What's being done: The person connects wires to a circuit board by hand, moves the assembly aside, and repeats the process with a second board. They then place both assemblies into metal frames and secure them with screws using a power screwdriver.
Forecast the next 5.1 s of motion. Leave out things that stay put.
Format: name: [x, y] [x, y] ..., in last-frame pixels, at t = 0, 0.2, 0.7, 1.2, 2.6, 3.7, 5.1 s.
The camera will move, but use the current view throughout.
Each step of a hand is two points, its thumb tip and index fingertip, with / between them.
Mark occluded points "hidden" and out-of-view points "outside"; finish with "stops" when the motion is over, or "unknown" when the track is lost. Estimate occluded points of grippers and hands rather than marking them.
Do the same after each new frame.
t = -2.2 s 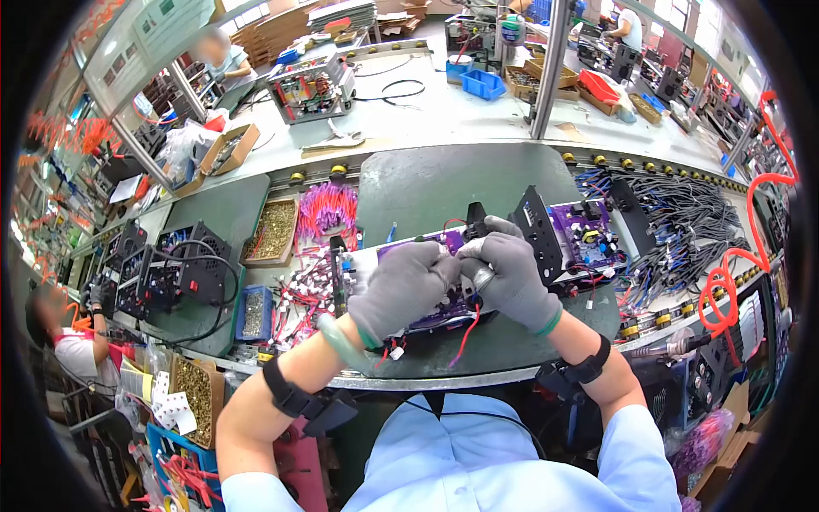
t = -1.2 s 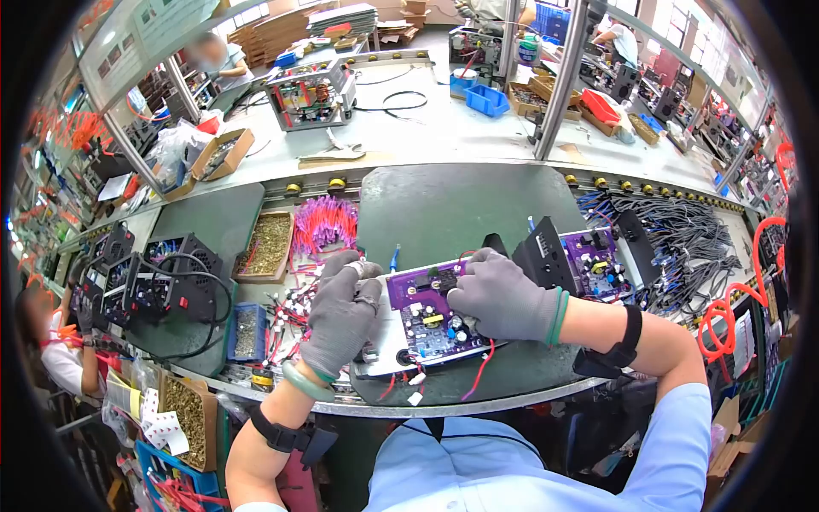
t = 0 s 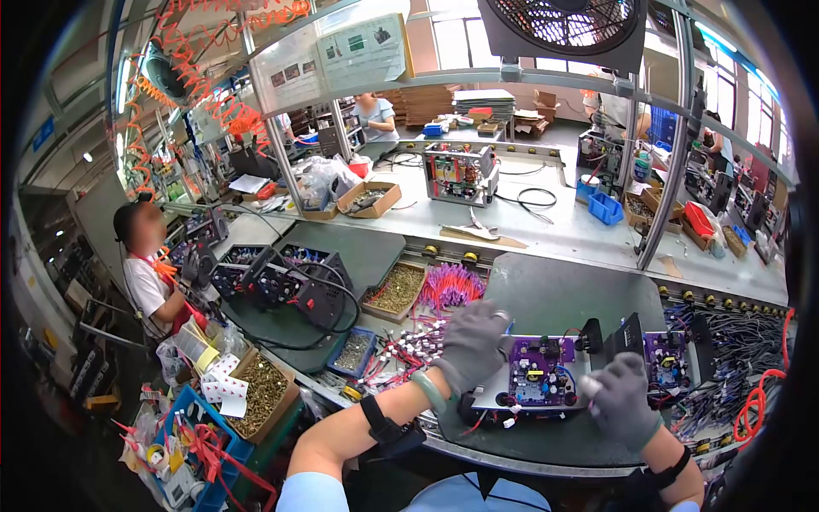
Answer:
left hand: [515, 332]/[509, 320] [585, 375]/[579, 359] [582, 355]/[571, 382] [512, 336]/[505, 323] [505, 333]/[508, 331] [509, 335]/[509, 325] [497, 430]/[497, 401]
right hand: [587, 402]/[580, 392] [576, 375]/[578, 366] [581, 366]/[584, 363] [571, 361]/[570, 362] [571, 361]/[575, 361] [568, 370]/[566, 365] [508, 415]/[507, 402]

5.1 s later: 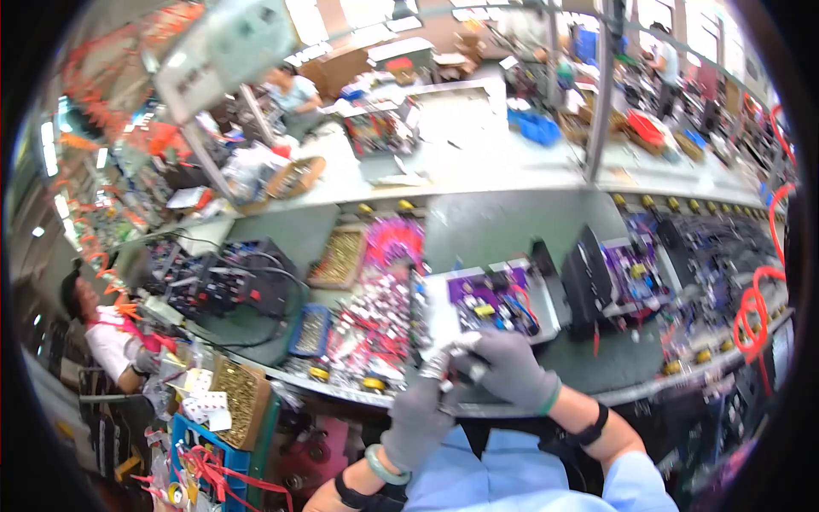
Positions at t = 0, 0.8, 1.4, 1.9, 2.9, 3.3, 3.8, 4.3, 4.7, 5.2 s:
multi-strand cable with white connectors: [450, 356] [442, 289] [442, 294] [440, 294] [455, 292] [434, 305] [425, 298] [424, 289] [429, 296] [430, 302]
left hand: [454, 382]/[444, 351] [447, 269]/[447, 265] [445, 261]/[447, 260] [443, 260]/[450, 255] [454, 272]/[455, 269] [432, 291]/[431, 290] [420, 300]/[423, 293] [405, 292]/[408, 277] [413, 293]/[412, 287] [411, 310]/[421, 296]
right hand: [465, 363]/[459, 350] [435, 324]/[450, 323] [448, 334]/[447, 327] [453, 338]/[450, 334] [444, 322]/[452, 305] [431, 326]/[434, 318] [435, 308]/[429, 299] [431, 302]/[432, 294] [432, 302]/[428, 294] [445, 304]/[437, 293]

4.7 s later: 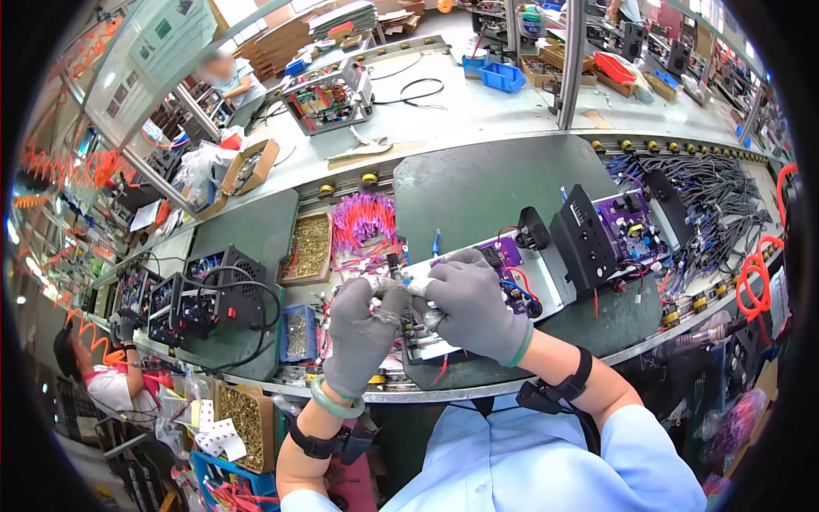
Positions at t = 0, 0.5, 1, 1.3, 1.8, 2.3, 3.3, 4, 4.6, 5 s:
multi-strand cable with white connectors: [417, 296] [418, 295] [420, 294] [434, 300] [417, 293] [441, 310] [435, 304] stops
thin wire with white connectors: hidden hidden hidden hidden hidden hidden [352, 263] [465, 273] [455, 278] [449, 292]
left hand: [399, 295]/[395, 287] [400, 314]/[407, 292] [404, 314]/[391, 281] [435, 316]/[427, 297] [397, 304]/[376, 278] [419, 328]/[387, 280] [363, 269]/[356, 268] [457, 277]/[458, 274] [458, 287]/[456, 282] [458, 292]/[425, 282]
right hand: [422, 303]/[416, 295] [434, 295]/[423, 283] [439, 300]/[430, 293] [436, 316]/[439, 307] [420, 303]/[416, 304] [414, 297]/[417, 300] [527, 288]/[514, 275] [530, 292]/[523, 280] stops

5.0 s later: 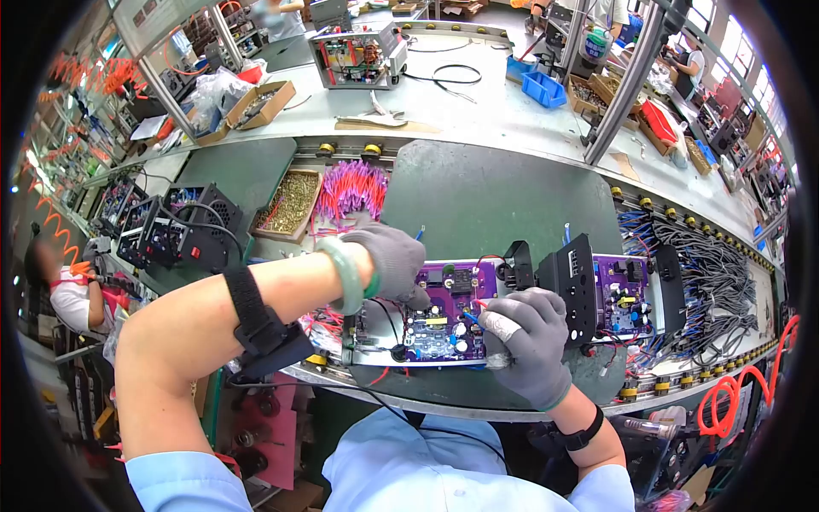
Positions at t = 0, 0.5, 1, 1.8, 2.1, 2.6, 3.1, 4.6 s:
thin wire with white connectors: [409, 305] [395, 322] [366, 294] [386, 309] [385, 310] [388, 303] [388, 303] hidden
left hand: [418, 309]/[388, 286] [387, 310]/[393, 308] [359, 299]/[365, 264] [355, 320]/[357, 308] [357, 315]/[350, 300] [337, 314]/[349, 284] [316, 307]/[304, 304] [469, 310]/[451, 310]
right hand: [490, 333]/[488, 320] [450, 347]/[451, 319] [374, 306]/[374, 284] [396, 279]/[391, 274] [398, 284]/[394, 281] [397, 292]/[390, 279] [484, 317]/[477, 304] [486, 309]/[488, 290]

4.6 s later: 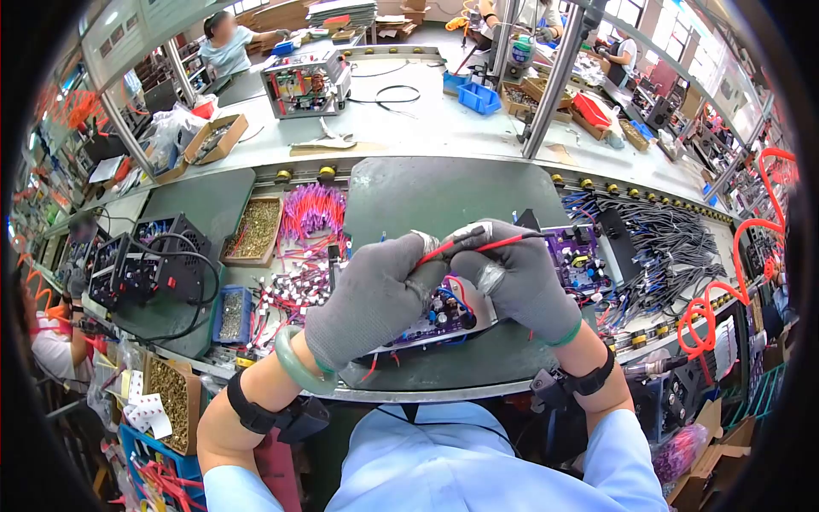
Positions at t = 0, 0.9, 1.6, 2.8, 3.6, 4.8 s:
red wire with black sleeved ends: [502, 242] [464, 265] [457, 273] [443, 266] [453, 244] [446, 254]
red wire with black sleeved ends: [438, 251] [384, 231] [413, 269] [420, 275] [406, 249] [433, 266]
left hand: [443, 267]/[428, 272] [404, 236]/[403, 272] [420, 280]/[420, 278] [416, 288]/[414, 282] [430, 272]/[419, 273] [439, 282]/[433, 276]
right hand: [457, 264]/[455, 251] [450, 280]/[446, 270] [449, 287]/[455, 278] [452, 290]/[450, 289] [457, 264]/[456, 256] [461, 269]/[458, 263]

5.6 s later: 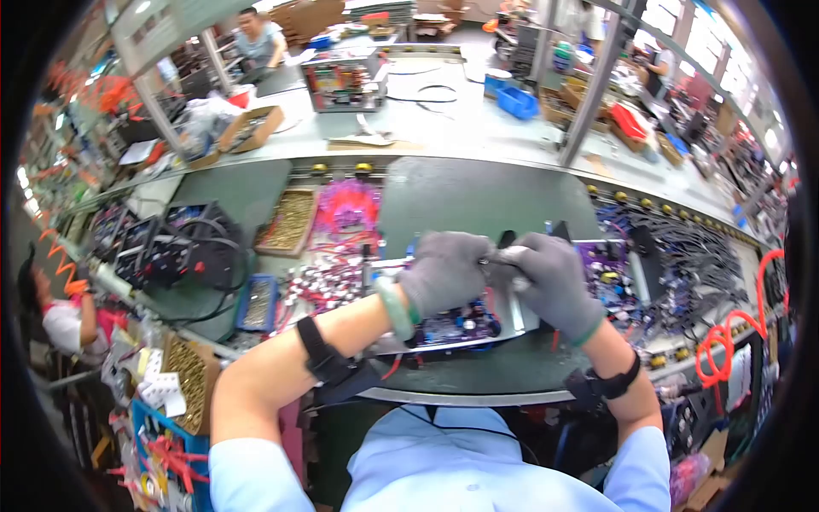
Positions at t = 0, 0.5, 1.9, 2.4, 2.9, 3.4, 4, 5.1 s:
red wire with black sleeved ends: hidden hidden [475, 267] [479, 269] [495, 270] [485, 270] [492, 270] [496, 270]
left hand: [494, 267]/[481, 264] [475, 272]/[474, 267] [488, 271]/[477, 271] [489, 270]/[481, 269] [489, 277]/[484, 273] [490, 270]/[482, 270] [500, 273]/[496, 268] [498, 274]/[487, 268]
right hand: [511, 272]/[510, 261] [516, 270]/[513, 244] [517, 273]/[515, 247] [516, 274]/[516, 248] [514, 271]/[515, 248] [515, 272]/[518, 255] [520, 278]/[523, 247] [519, 281]/[521, 249]

